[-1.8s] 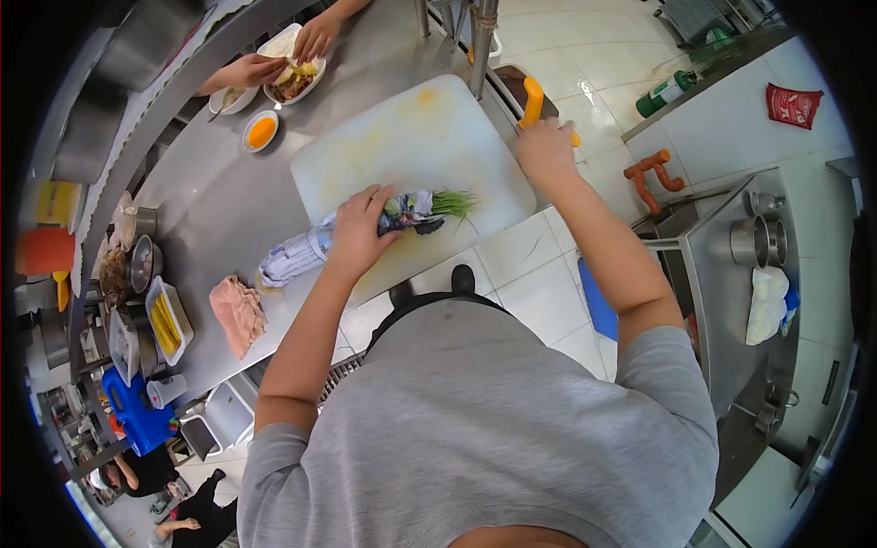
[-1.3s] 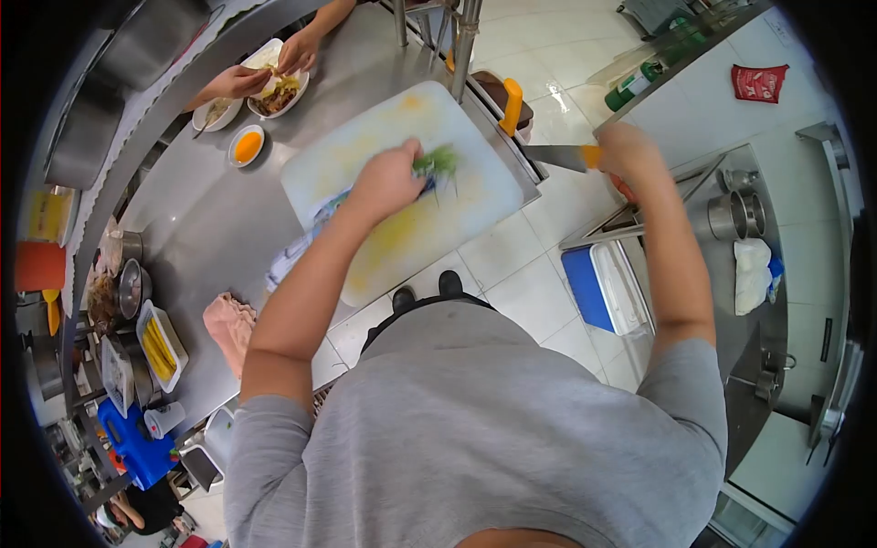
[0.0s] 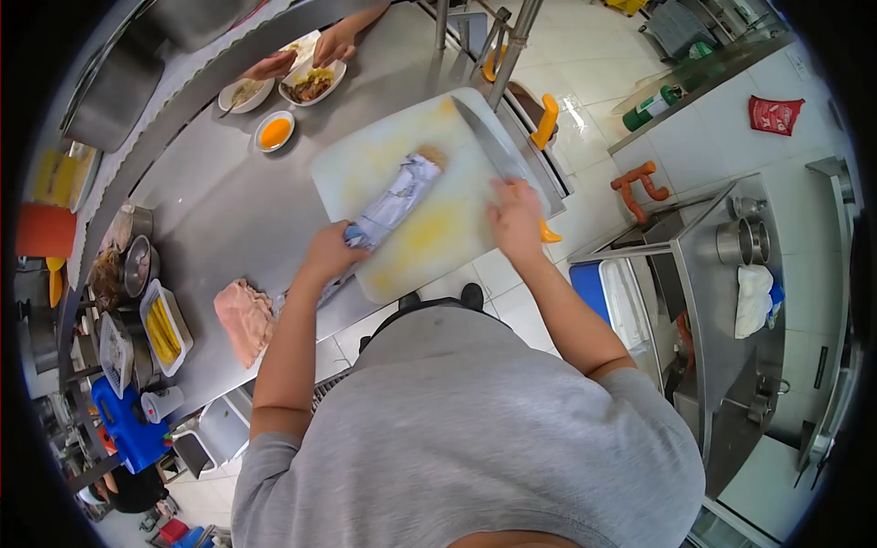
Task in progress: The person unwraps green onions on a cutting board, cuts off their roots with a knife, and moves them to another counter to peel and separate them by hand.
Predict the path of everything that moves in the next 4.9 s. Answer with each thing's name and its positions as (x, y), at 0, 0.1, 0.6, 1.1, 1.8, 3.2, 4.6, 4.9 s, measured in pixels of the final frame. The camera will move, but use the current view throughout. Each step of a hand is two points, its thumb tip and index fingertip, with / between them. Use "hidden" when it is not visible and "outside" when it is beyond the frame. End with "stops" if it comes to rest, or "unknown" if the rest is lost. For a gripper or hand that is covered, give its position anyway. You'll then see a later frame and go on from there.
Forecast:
bunch of green onions: (370, 226) (377, 230) (387, 234) (386, 231) (331, 276) (360, 259) (380, 247) (379, 231)
newspaper wrapper: (377, 219) (382, 226) (390, 227) (384, 228) (330, 277) (287, 191) (287, 201) (287, 192)
torn newspaper scrap: hidden hidden hidden hidden hidden hidden (451, 232) (440, 217)
left hand: (366, 256)/(355, 233) (382, 252)/(367, 227) (402, 251)/(383, 223) (391, 248)/(381, 224) (305, 307)/(322, 276) (210, 137)/(216, 131) (417, 183)/(408, 172) (413, 170)/(406, 171)
right hand: (493, 205)/(493, 182) (434, 221)/(437, 211) (403, 228)/(409, 224) (398, 224)/(404, 223) (445, 154)/(455, 170) (435, 214)/(467, 199) (462, 234)/(453, 227) (439, 216)/(430, 202)

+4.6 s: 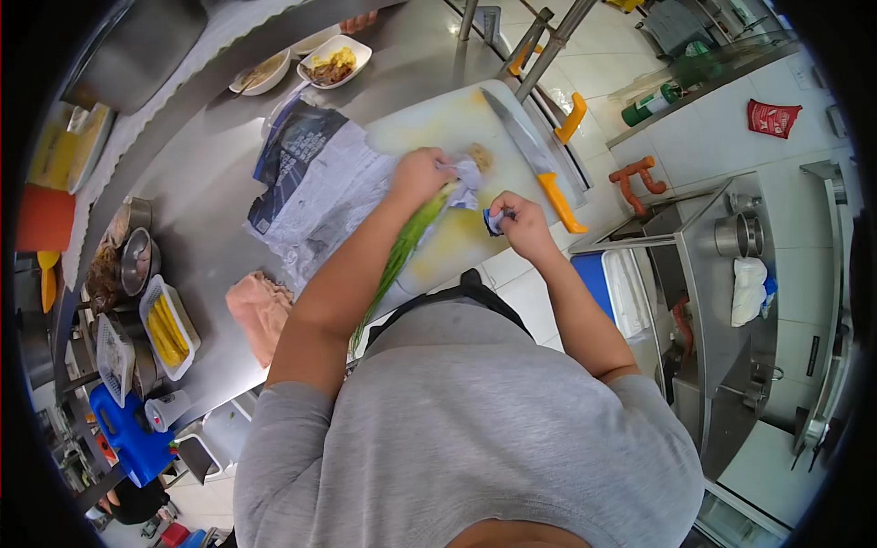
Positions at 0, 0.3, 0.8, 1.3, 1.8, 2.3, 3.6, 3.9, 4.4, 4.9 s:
bunch of green onions: (412, 236) (415, 219) (414, 224) (415, 249) (414, 222) (413, 246) (474, 230) (486, 228) stops
newspaper wrapper: (322, 185) (327, 175) (330, 163) (346, 171) (326, 193) (324, 180) (462, 125) (406, 113) (451, 161) (432, 149)
torn newspaper scrap: (493, 221) (485, 205) (491, 177) (496, 152) (508, 141) (461, 167) (484, 144) (464, 150) (549, 136) hidden
left hand: (456, 171)/(446, 160) (451, 158)/(443, 159) (427, 151)/(411, 152) (464, 199)/(434, 193) (427, 142)/(421, 156) (414, 153)/(403, 155) (464, 80)/(451, 76) (440, 178)/(423, 154) (456, 164)/(444, 167) (468, 185)/(437, 140)
right hand: (504, 223)/(496, 216) (484, 205)/(475, 190) (490, 185)/(487, 170) (490, 139)/(492, 139) (500, 129)/(502, 131) (466, 190)/(459, 164) (474, 160)/(486, 142) (473, 150)/(476, 150) (558, 109)/(545, 112) (443, 129)/(424, 130)

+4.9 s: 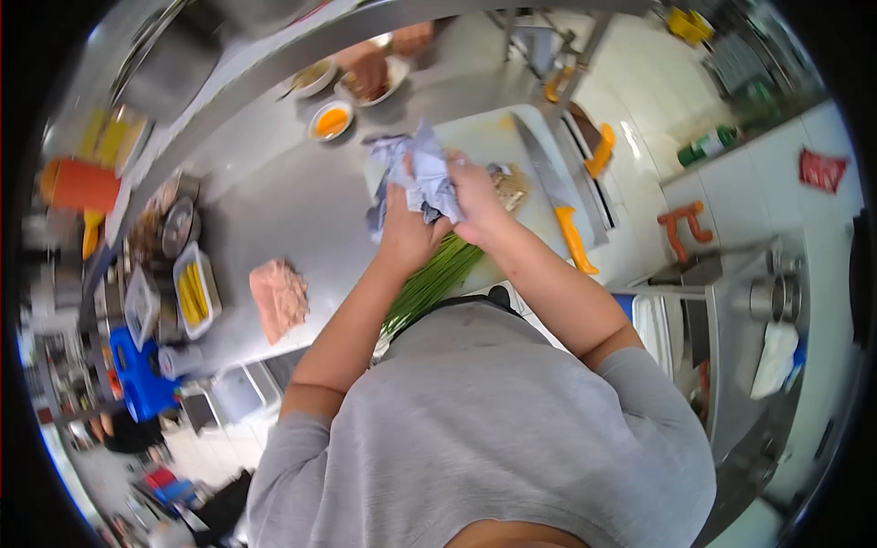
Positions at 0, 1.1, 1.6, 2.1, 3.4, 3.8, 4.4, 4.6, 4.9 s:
bunch of green onions: (441, 267) (441, 267) (493, 207) (460, 220) (446, 205) (446, 205) (446, 205) (446, 205) (435, 206)
newspaper wrapper: (414, 175) (454, 170) (655, 159) (594, 150) hidden hidden hidden hidden hidden
long knife with orange handle: (556, 195) (556, 195) (556, 195) (556, 195) (596, 232) (586, 265) (573, 255) (576, 243) (574, 241)
left hand: (457, 213)/(432, 165) (449, 167)/(471, 161) (487, 196)/(480, 172) (477, 233)/(463, 192) (526, 222)/(530, 215) (538, 217)/(537, 208) (486, 166)/(477, 160) (444, 143)/(439, 139) (469, 187)/(461, 181)
right hand: (440, 155)/(424, 154) (456, 177)/(472, 149) (657, 161)/(664, 163) (580, 152)/(578, 151) (597, 264)/(605, 239) (605, 308)/(606, 271) (589, 298)/(590, 261) (592, 289)/(593, 253) (594, 293)/(598, 255)

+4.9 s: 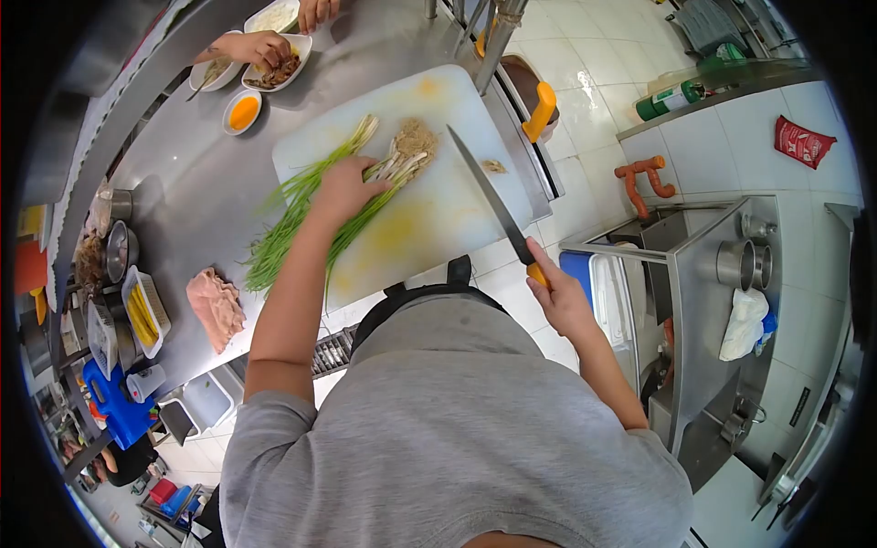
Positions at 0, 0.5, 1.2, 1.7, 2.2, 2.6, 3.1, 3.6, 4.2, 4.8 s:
long knife with orange handle: (507, 222) (510, 210) (508, 248) (511, 231) (526, 230) (523, 245) (497, 216) (510, 225) (518, 228) (497, 224)
left hand: (380, 172)/(372, 164) (388, 159)/(384, 147) (451, 199)/(453, 190) (401, 174)/(387, 157) (452, 186)/(444, 167) (454, 189)/(450, 176) (449, 204)/(446, 188) (396, 184)/(390, 174) (439, 184)/(430, 172) (443, 186)/(431, 184)
right hand: (531, 282)/(534, 239) (531, 271)/(535, 228) (538, 303)/(527, 261) (538, 287)/(536, 244) (544, 296)/(550, 251) (548, 304)/(546, 261) (529, 270)/(513, 228) (531, 276)/(530, 234) (542, 279)/(538, 238) (535, 275)/(518, 233)

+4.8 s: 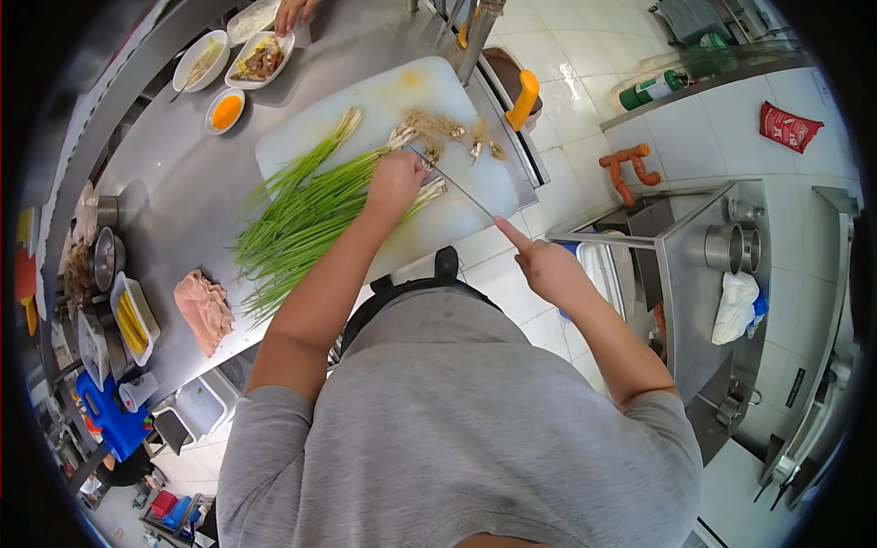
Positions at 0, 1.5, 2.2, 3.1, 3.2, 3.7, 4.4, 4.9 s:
bunch of green onions: (326, 205) (317, 206) (317, 216) (309, 219) (307, 223) (305, 222) (306, 218) (303, 225)
long knife with orange handle: (484, 211) (481, 204) (489, 187) (569, 207) (587, 216) (538, 123) stops
clump of cut onion roots: (455, 134) (455, 134) (455, 134) (455, 134) (455, 134) (438, 129) (600, 132) (536, 104)
left hand: (428, 177)/(416, 174) (406, 159)/(398, 145) (361, 168)/(322, 122) (342, 207)/(340, 190) (344, 204)/(342, 186) (343, 204)/(340, 191) (343, 200)/(343, 187) (348, 202)/(335, 185)
right hand: (524, 261)/(504, 219) (513, 257)/(500, 208) (506, 244)/(511, 199) (607, 265)/(605, 232) (616, 251)/(607, 216) (452, 145)/(469, 106) (608, 96)/(598, 101) (558, 87)/(537, 85)

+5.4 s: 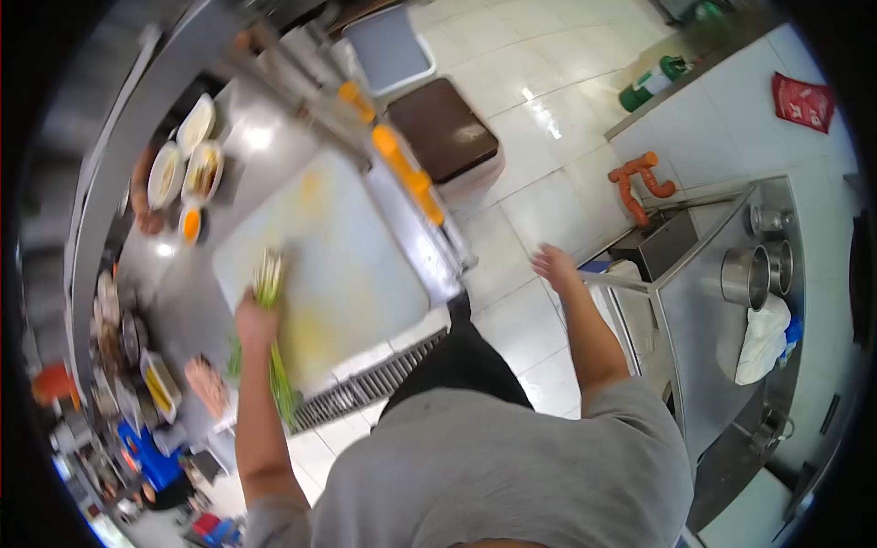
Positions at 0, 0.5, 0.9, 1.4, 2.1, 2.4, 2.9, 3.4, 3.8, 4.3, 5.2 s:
bunch of green onions: (263, 326) (266, 339) (577, 434) (740, 443) (726, 453) (690, 430) (300, 369) (302, 315) (281, 317) (254, 349) (278, 321)
long knife with orange handle: (425, 199) (425, 199) (425, 199) (425, 199) (425, 199) (425, 199) (425, 199) (425, 199) (425, 199) (425, 199) (520, 249)
left hand: (275, 299)/(258, 290) (291, 322)/(279, 309) (602, 434)/(604, 415) (773, 432)/(777, 424) (751, 437)/(753, 432) (721, 416)/(731, 397) (237, 357)/(237, 355) (243, 345)/(243, 339) (240, 332)/(241, 326) (255, 365)/(199, 349) (327, 297)/(300, 250)
right hand: (543, 245)/(539, 244) (599, 406)/(594, 406) (625, 435)/(622, 425) (699, 474)/(702, 469) (770, 446)/(767, 426) (719, 439)/(735, 374) (413, 366)/(380, 333) (366, 258)/(346, 231) (286, 336)/(249, 310) (273, 343)/(235, 311) (595, 312)/(587, 270)

